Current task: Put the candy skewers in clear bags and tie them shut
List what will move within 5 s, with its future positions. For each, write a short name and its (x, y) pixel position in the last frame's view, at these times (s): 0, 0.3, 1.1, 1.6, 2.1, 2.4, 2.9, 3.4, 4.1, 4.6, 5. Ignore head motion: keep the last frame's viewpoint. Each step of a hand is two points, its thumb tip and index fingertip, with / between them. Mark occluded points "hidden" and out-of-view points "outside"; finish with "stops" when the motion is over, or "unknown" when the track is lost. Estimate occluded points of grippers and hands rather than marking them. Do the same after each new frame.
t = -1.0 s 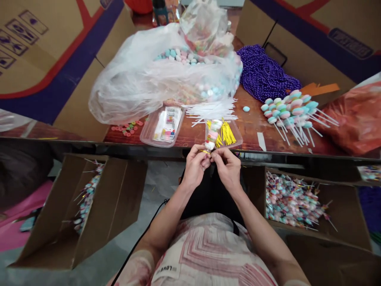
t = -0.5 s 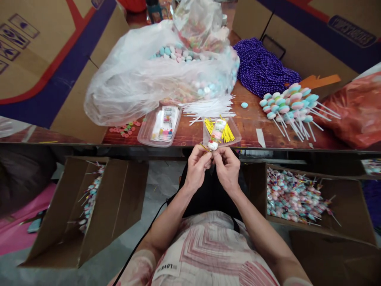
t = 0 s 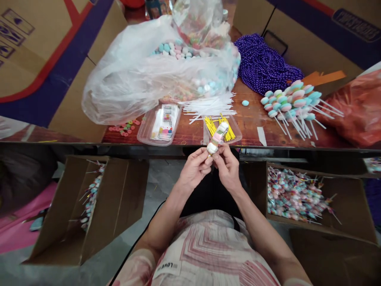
bagged candy skewer: (217, 138) (217, 139) (219, 138) (245, 165) (274, 170) hidden hidden hidden hidden hidden hidden
clear printed candy bag: hidden hidden hidden hidden hidden (169, 115) (165, 122) (190, 138) (220, 151) (224, 141) (222, 128)
left hand: (213, 151)/(209, 154) (215, 152)/(211, 155) (218, 156)/(213, 156) (232, 158)/(237, 174) (273, 184)/(266, 185) (174, 122)/(171, 118) (158, 118)/(158, 119) (186, 130)/(185, 136) (218, 144)/(216, 150) (223, 138)/(219, 138) (224, 123)/(215, 127)
right hand: (213, 153)/(214, 159) (214, 156)/(218, 159) (218, 160)/(212, 158) (251, 166)/(246, 171) (263, 189)/(260, 194) (302, 180)/(294, 184) (239, 167)/(239, 165) (209, 157)/(207, 152) (231, 149)/(229, 164) (240, 144)/(238, 155) (289, 119)/(285, 124)

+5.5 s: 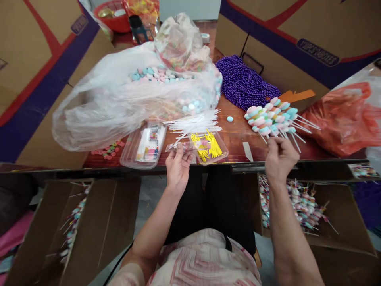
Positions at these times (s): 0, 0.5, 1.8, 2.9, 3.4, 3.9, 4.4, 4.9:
clear printed candy bag: (188, 146) (183, 153) (177, 159) (176, 160) (175, 160) (175, 161) stops
pastel candy skewer: (261, 127) (218, 160) (206, 172) (205, 172) (202, 175) (204, 173) (200, 177) (203, 175)
left hand: (183, 141)/(180, 145) (177, 149)/(176, 151) (175, 152)/(174, 155) (173, 153)/(172, 156) (170, 152)/(170, 158) (168, 153)/(170, 158) (167, 155)/(169, 158) (169, 157)/(170, 159)
right hand: (272, 140)/(268, 141) (239, 173)/(234, 175) (226, 184)/(224, 186) (225, 186)/(223, 189) (220, 191)/(218, 193) (222, 189)/(220, 191) (221, 196)/(216, 195) (224, 188)/(221, 189)

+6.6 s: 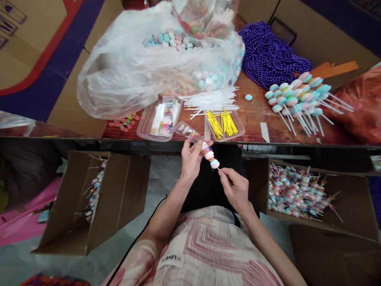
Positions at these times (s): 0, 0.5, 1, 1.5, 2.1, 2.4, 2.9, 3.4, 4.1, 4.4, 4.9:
clear printed candy bag: (192, 137) (194, 136) (201, 142) (206, 144) (182, 134) (191, 132) (193, 127) (190, 121) (209, 128) (214, 130) (222, 139)
pastel candy skewer: (210, 156) (209, 155) (207, 149) (204, 142) (182, 135) (191, 133) (193, 129) (191, 123) (209, 130) (213, 132) (221, 141)
yellow twist tie: hidden hidden hidden hidden hidden hidden hidden (222, 118) (205, 143) (207, 146) (214, 156)
left hand: (202, 139)/(198, 140) (202, 139)/(204, 143) (210, 147)/(211, 148) (214, 153)/(216, 152) (189, 146)/(194, 143) (194, 144)/(194, 147) (193, 140)/(194, 144) (192, 133)/(187, 137) (210, 144)/(203, 145) (207, 142)/(204, 148) (215, 151)/(211, 153)
right hand: (222, 173)/(218, 175) (222, 170)/(218, 174) (217, 164)/(213, 166) (213, 166)/(209, 174) (197, 157)/(199, 168) (221, 121)/(223, 121) (222, 118)/(220, 119) (225, 118)/(220, 118) (213, 143)/(210, 148) (210, 148)/(210, 153) (213, 153)/(212, 153)

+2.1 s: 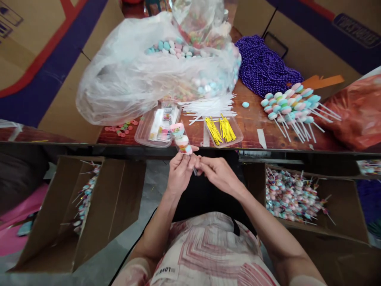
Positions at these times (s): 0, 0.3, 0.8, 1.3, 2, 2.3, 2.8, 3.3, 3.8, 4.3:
clear printed candy bag: (182, 141) (191, 139) (192, 134) (190, 128) (209, 135) (213, 137) (221, 146) (218, 144) (222, 144) (248, 167)
pastel candy skewer: (182, 142) (191, 140) (192, 135) (190, 130) (208, 137) (213, 139) (221, 148) (218, 145) (221, 145) (248, 167)
yellow twist tie: hidden hidden hidden (221, 124) (205, 150) (207, 152) (213, 163) (214, 164) (219, 168) hidden
left hand: (189, 154)/(195, 149) (194, 151)/(193, 153) (193, 146)/(194, 150) (192, 140)/(187, 143) (210, 151)/(203, 151) (207, 149)/(204, 155) (216, 158)/(211, 160) (215, 157)/(212, 159) (221, 161)/(216, 161) (237, 161)/(241, 180)
right hand: (197, 163)/(198, 175) (220, 128)/(221, 127) (221, 125)/(219, 125) (223, 125)/(218, 124) (213, 150)/(209, 154) (210, 155)/(210, 160) (213, 160)/(212, 160) (216, 160)/(219, 166) (220, 165)/(213, 164) (254, 173)/(249, 178)

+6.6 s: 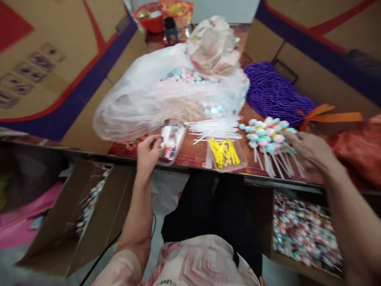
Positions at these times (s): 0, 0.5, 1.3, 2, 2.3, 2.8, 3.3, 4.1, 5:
clear printed candy bag: hidden (171, 140) (198, 161) (204, 169) (204, 169) (212, 169) (205, 159) (203, 159) (203, 156)
left hand: (159, 141)/(163, 140) (170, 141)/(170, 140) (206, 168)/(205, 174) (214, 172)/(208, 177) (210, 172)/(205, 170) (211, 165)/(206, 166) (201, 155)/(197, 157) (202, 155)/(197, 157) (195, 153)/(197, 155)
right hand: (280, 133)/(285, 142) (295, 139)/(300, 136) (216, 168)/(216, 172) (221, 174)/(222, 184) (219, 175)/(220, 184) (230, 167)/(234, 183) (283, 149)/(276, 150) unknown

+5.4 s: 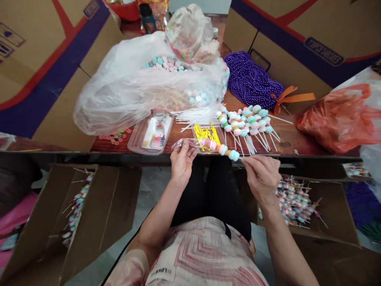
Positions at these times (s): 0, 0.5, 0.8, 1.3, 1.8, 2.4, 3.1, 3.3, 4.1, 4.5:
pastel candy skewer: (221, 149) (214, 155) (213, 157) (207, 159) (206, 161) (201, 161) (200, 163) (200, 164) (202, 164) (205, 161)
left hand: (189, 137)/(188, 142) (192, 139)/(192, 144) (190, 140)/(191, 143) (202, 148)/(195, 146) (201, 149)/(199, 149) (198, 150)/(201, 153) (202, 152)/(204, 156) (196, 148)/(202, 153) (207, 155)/(207, 159) (213, 158)/(214, 164)
right hand: (244, 160)/(241, 161) (230, 167)/(226, 170) (230, 168)/(227, 173) (221, 173)/(218, 174) (217, 174)/(216, 179) (210, 174)/(208, 181) (208, 178)/(204, 181) (207, 177)/(204, 182) (208, 177)/(202, 164) (209, 175)/(207, 163)

